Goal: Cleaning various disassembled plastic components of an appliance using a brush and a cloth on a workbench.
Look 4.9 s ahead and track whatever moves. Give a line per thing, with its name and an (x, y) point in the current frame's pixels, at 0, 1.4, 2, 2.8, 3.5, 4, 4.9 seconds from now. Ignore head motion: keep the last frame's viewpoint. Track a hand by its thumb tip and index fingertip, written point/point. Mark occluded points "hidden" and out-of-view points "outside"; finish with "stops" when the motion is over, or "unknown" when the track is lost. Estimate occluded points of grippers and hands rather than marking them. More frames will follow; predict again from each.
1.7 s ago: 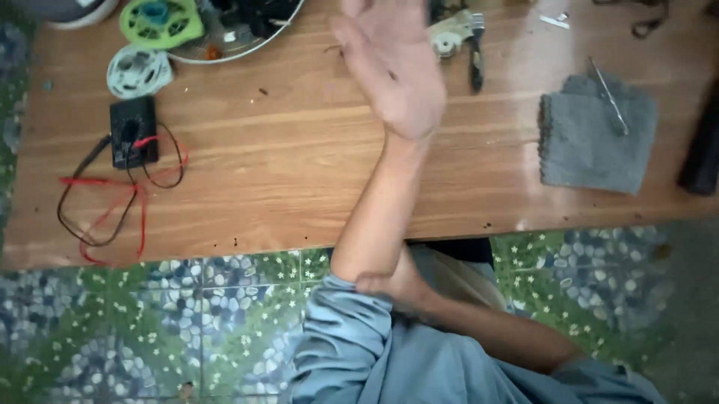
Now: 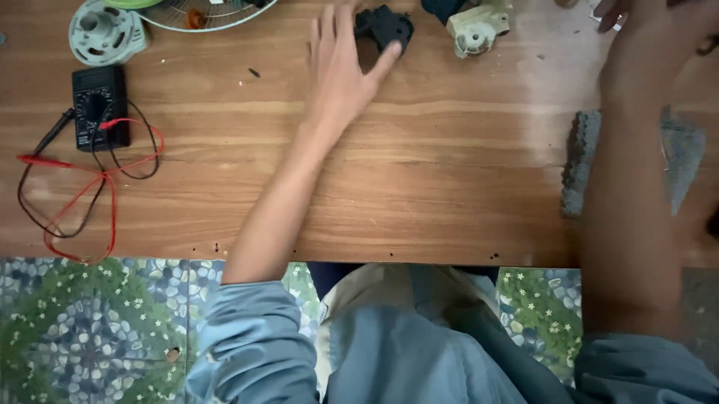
black plastic gearbox housing: (442, 8) outside (403, 79) (403, 87) (394, 75) (390, 87) (403, 98)
black-handled paintbrush: hidden outside (531, 31) (481, 62) (483, 53) (464, 62) outside
left hand: (398, 47)/outside (473, 9)/outside (406, 104)/(396, 42) (412, 119)/(381, 71) (403, 115)/(375, 54) (402, 124)/(376, 69) outside
right hand: outside (582, 17)/outside (573, 13)/(575, 14) (515, 46)/(518, 43) (524, 45)/(529, 37) (495, 53)/(497, 46) (532, 1)/outside

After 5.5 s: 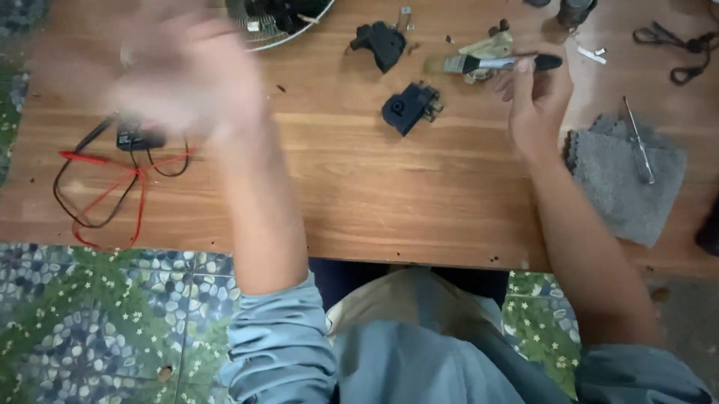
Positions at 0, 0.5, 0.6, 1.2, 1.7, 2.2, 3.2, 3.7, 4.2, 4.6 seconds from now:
black-handled paintbrush: (494, 64) (444, 109) (444, 109) (444, 109) (504, 64) (468, 90) (485, 88) (500, 90) (517, 91) (495, 83)
left hand: (75, 83)/(95, 1) (171, 134)/(225, 75) (216, 133)/(260, 83) (399, 97)/(386, 78) (415, 136)/(382, 115) (419, 135)/(390, 103) (417, 137)/(395, 92) (400, 125)/(400, 80) (397, 123)/(413, 120) (402, 123)/(402, 123)
right hand: (516, 62)/(518, 51) (396, 191)/(383, 144) (332, 241)/(307, 219) (428, 234)/(414, 220) (507, 77)/(520, 66) (492, 95)/(497, 79) (514, 94)/(513, 86) (538, 89)/(552, 83) (540, 83)/(552, 80) (515, 83)/(520, 73)

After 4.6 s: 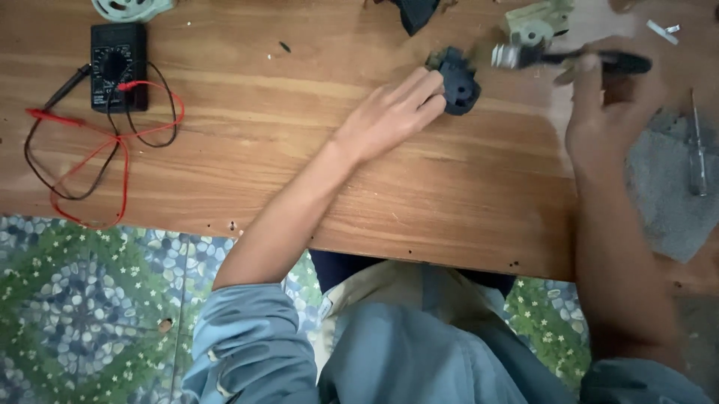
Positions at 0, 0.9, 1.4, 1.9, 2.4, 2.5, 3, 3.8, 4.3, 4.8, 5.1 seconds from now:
black plastic gearbox housing: (455, 82) (456, 80) (460, 86) (436, 51) (449, 68) (451, 67) (453, 68) (459, 101) (462, 95) (457, 87) (445, 81)
black-handled paintbrush: (559, 58) (575, 45) (556, 63) (565, 58) (526, 66) (540, 66) (581, 71) (580, 83) (583, 84) (603, 63) (561, 75)
left hand: (426, 101)/(428, 103) (425, 99)/(427, 101) (428, 101)/(430, 105) (436, 84)/(414, 33) (441, 98)/(430, 43) (441, 97)/(430, 47) (440, 98)/(431, 48) (426, 112)/(436, 91) (428, 109)/(440, 97) (421, 103)/(425, 91) (433, 98)/(431, 70)
right hand: (586, 60)/(596, 48) (601, 54)/(615, 40) (596, 59)/(604, 49) (610, 66)/(619, 55) (558, 82)/(571, 66) (590, 77)/(605, 63) (614, 68)/(628, 68) (619, 65)/(629, 67) (619, 86)/(626, 66) (641, 65)/(654, 58) (599, 77)/(616, 67)

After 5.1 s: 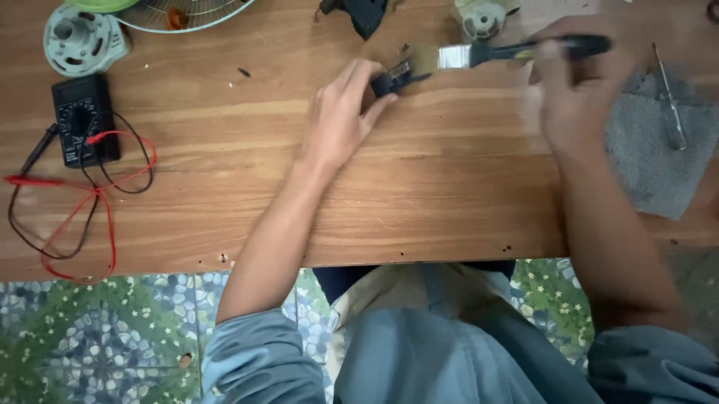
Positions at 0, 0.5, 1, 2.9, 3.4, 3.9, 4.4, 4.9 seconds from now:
black plastic gearbox housing: (397, 79) (392, 37) (382, 19) (404, 48) (399, 46) (399, 72) (406, 75) (411, 75)
black-handled paintbrush: (511, 52) (537, 29) (500, 35) (548, 40) stops
yellow and black hammer: hidden hidden outside outside outside outside (524, 132) (512, 132)
left hand: (390, 96)/(381, 70) (383, 75)/(372, 72) (376, 62)/(356, 56) (394, 75)/(379, 60) (390, 75)/(375, 59) (380, 71)/(359, 38) (383, 84)/(393, 79) (371, 94)/(397, 73)
right hand: (544, 47)/(557, 35) (571, 37)/(587, 17) (551, 39)/(555, 19) (580, 40)/(580, 65) unknown

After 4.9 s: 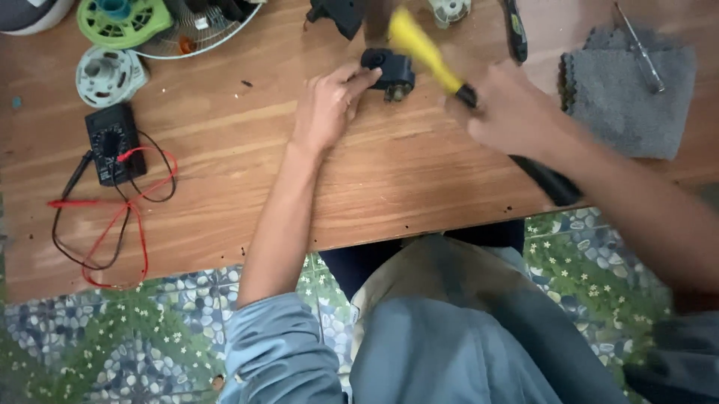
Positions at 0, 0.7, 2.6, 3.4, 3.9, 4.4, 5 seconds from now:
black plastic gearbox housing: (388, 71) (385, 78) (381, 77) (322, 81) (288, 53) (346, 64) (384, 106)
left hand: (355, 93)/(374, 71) (351, 90)/(366, 80) (380, 76)/(338, 53) (337, 98)/(298, 65) (310, 74)/(256, 25) (363, 88)/(322, 37) (390, 126)/(370, 82)
right hand: (452, 100)/(437, 53) (451, 103)/(434, 58) (631, 0)/(645, 2) unknown

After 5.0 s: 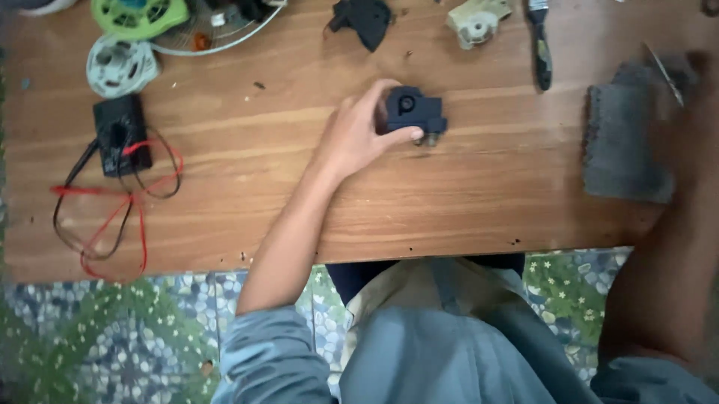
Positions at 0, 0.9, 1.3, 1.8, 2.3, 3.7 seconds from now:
black plastic gearbox housing: (412, 113) (380, 89) (394, 86) (439, 96) (521, 142) (515, 203)
gray cleaning cloth: (631, 135) (631, 135) (631, 135) (706, 102) (547, 120) (544, 219)
left hand: (416, 135)/(400, 87) (391, 115)/(369, 64) (405, 113)/(374, 59) (448, 126)/(426, 69) (537, 175)/(520, 114) (428, 324)/(407, 298)
right hand: (651, 82)/(678, 57) (392, 154)/(381, 99) (589, 109)/(627, 47) (690, 114)/(699, 78) (542, 162)/(546, 122) (490, 203)/(501, 173)

